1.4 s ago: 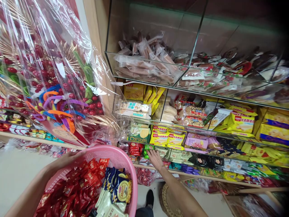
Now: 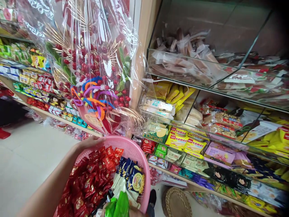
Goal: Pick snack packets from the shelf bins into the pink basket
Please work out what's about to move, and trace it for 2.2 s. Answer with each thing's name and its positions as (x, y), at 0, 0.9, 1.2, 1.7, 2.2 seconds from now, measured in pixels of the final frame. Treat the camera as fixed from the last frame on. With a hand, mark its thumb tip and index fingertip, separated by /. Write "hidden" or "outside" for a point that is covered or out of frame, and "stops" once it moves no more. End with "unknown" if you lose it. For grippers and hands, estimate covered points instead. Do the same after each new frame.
bunch of green snack packets: (117, 206) (118, 153) (120, 158) (121, 152) (121, 153)
right hand: (127, 209)/(113, 197) (115, 160)/(116, 148) (118, 165)/(119, 155) (117, 155)/(119, 148) (119, 154)/(121, 152)

